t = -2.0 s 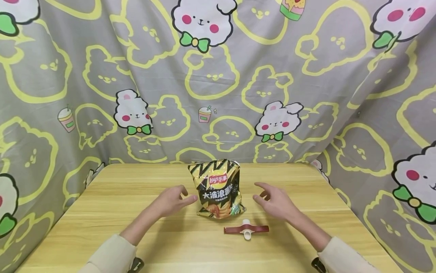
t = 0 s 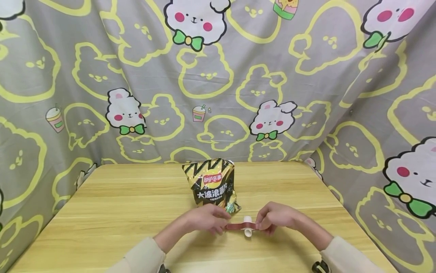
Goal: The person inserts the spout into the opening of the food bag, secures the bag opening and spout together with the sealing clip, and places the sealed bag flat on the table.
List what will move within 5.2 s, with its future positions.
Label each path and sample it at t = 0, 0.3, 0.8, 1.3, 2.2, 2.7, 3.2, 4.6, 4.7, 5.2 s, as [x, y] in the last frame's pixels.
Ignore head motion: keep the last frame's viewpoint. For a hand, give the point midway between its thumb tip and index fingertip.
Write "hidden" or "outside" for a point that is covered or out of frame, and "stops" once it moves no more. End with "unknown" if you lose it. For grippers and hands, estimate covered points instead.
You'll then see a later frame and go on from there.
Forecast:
white plastic spout: [248, 227] [249, 225] [248, 222] [250, 218] [250, 211] [250, 211] [248, 212] stops
right hand: [259, 231] [261, 228] [260, 228] [249, 222] [247, 216] stops

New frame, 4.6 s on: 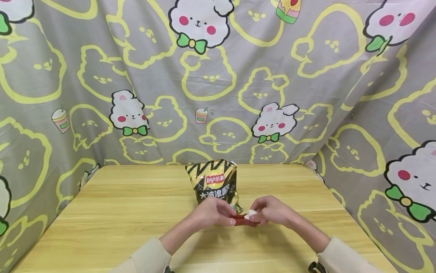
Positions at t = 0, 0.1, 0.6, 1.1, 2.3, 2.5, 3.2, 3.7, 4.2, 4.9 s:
red sealing clip: [246, 221] [246, 222] [243, 224] [243, 227] [243, 230] stops
white plastic spout: [251, 215] [250, 215] [249, 216] [250, 215] [252, 204] [253, 203] [255, 203] [254, 191] [246, 162] [237, 162]
left hand: [236, 223] [235, 223] [233, 227] [230, 232] [224, 188] [222, 171] [216, 163] [215, 166] stops
right hand: [251, 220] [251, 218] [250, 217] [251, 215] [253, 203] [254, 202] [257, 202] [255, 190] [248, 160] [238, 160]

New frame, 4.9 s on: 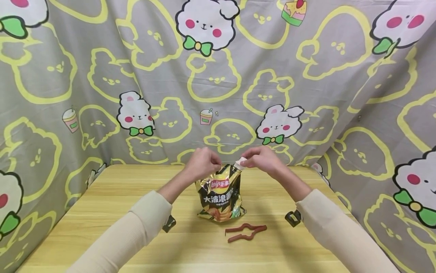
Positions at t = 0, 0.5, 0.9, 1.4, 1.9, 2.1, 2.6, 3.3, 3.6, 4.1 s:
right hand: [241, 161] [240, 162] [237, 162] [237, 163] [239, 163] [239, 164] [238, 165] [238, 164] [244, 167] [253, 187]

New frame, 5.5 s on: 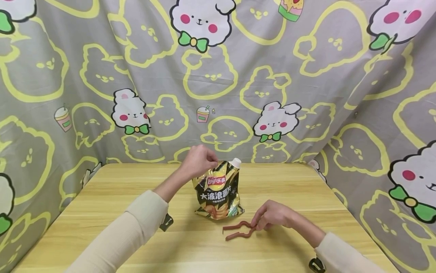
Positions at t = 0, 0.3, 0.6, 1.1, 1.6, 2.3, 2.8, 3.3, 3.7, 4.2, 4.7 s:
red sealing clip: [244, 229] [244, 227] [247, 229] [250, 226] [256, 207] [260, 178] [248, 173] [235, 167] [232, 165] stops
right hand: [257, 230] [257, 231] [259, 232] [263, 229] [271, 213] [272, 188] [260, 181] [249, 177] [246, 175] [243, 171] [242, 172]

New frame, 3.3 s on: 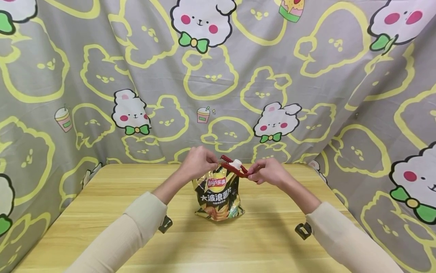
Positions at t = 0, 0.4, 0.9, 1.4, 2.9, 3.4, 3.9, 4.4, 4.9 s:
left hand: [219, 167] [218, 167] [217, 167] [217, 168] [221, 162] [220, 161] [222, 162] [215, 161] [211, 157]
right hand: [249, 177] [246, 176] [243, 172] [242, 172] [243, 173] [242, 174] [242, 173] [243, 175] [245, 178]

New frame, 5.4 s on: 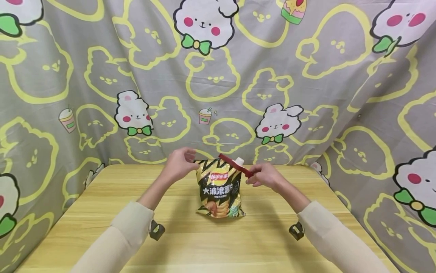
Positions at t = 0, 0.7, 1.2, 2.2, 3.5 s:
red sealing clip: [236, 165] [237, 164] [237, 163] [228, 173] [233, 175]
white plastic spout: [239, 162] [240, 161] [239, 159] [229, 171] [234, 173]
left hand: [197, 160] [195, 195] [202, 195] [207, 193] [207, 192]
right hand: [247, 181] [248, 183] [246, 187] [239, 193] [237, 191]

